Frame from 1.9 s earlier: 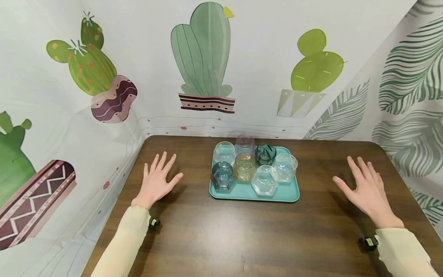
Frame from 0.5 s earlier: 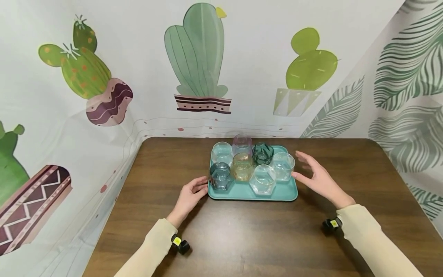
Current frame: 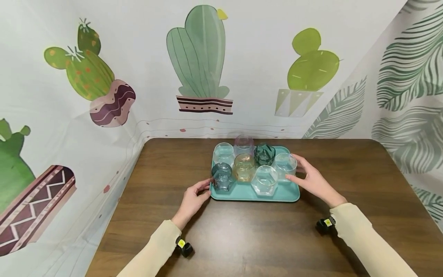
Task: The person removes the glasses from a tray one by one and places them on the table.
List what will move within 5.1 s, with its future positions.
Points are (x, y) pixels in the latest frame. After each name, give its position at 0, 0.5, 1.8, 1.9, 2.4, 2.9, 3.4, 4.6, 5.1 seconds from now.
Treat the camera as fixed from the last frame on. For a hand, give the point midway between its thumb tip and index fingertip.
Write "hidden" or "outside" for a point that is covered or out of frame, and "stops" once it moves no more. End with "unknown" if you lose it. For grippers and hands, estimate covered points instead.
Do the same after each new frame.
iridescent clear faceted glass: (284, 167) (284, 167) (307, 151) (308, 148) (306, 142) (302, 140) stops
right hand: (290, 166) (288, 165) (313, 148) (315, 145) (311, 139) (308, 138) (309, 136) (304, 155) (291, 167)

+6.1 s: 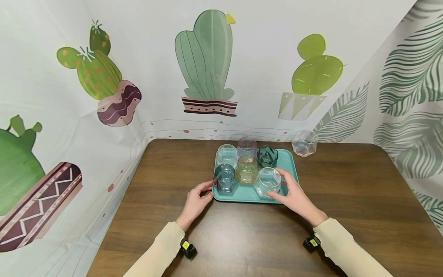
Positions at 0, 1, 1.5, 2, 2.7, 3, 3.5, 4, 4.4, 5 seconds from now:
clear hexagonal glass: (267, 183) (269, 183) (279, 185) (299, 179) (327, 167) (334, 162) (337, 154) (335, 149) (333, 146) (331, 145)
right hand: (272, 181) (271, 180) (281, 182) (303, 176) (331, 165) (337, 160) (342, 150) (340, 145) (338, 140) (336, 140)

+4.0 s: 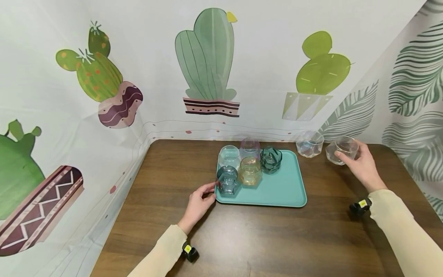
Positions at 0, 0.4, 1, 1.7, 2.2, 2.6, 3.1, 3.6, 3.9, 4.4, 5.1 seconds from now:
clear hexagonal glass: (342, 151) (339, 147) (337, 146) (334, 146) stops
right hand: (347, 146) (345, 141) (343, 140) (341, 140) (349, 139) (352, 140) (336, 149) (316, 159) (303, 163) (288, 166) (279, 157)

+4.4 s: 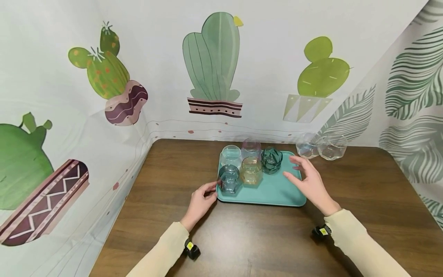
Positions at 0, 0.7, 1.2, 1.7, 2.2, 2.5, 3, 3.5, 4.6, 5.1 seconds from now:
dark green faceted glass: (271, 161) (271, 161) (272, 160) (273, 160) (278, 164) (289, 165) (310, 164) (331, 164) (363, 160) (365, 153)
right hand: (289, 166) (279, 157) (275, 156) (275, 158) (282, 162) (294, 163) (318, 163) (339, 163) (373, 158) (375, 152)

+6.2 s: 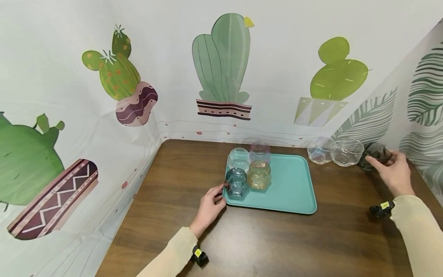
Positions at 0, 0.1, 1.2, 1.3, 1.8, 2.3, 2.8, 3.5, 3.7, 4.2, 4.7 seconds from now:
right hand: (384, 154) (384, 155) (387, 154) (391, 154) (387, 156) (364, 163) (337, 168) (304, 170) (298, 170) (282, 168) (267, 170)

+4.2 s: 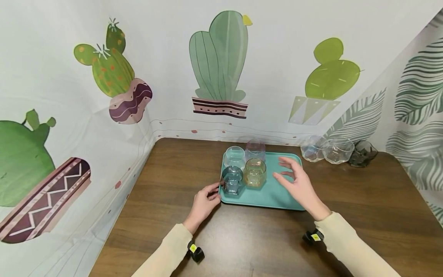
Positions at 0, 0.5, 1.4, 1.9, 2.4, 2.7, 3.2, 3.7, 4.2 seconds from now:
amber faceted glass: (255, 174) (255, 174) (258, 175) (265, 179) (275, 182) (282, 181) (298, 178) (314, 176) (332, 177)
right hand: (278, 166) (262, 168) (258, 171) (266, 175) (277, 178) (285, 177) (302, 176) (319, 174) (338, 172)

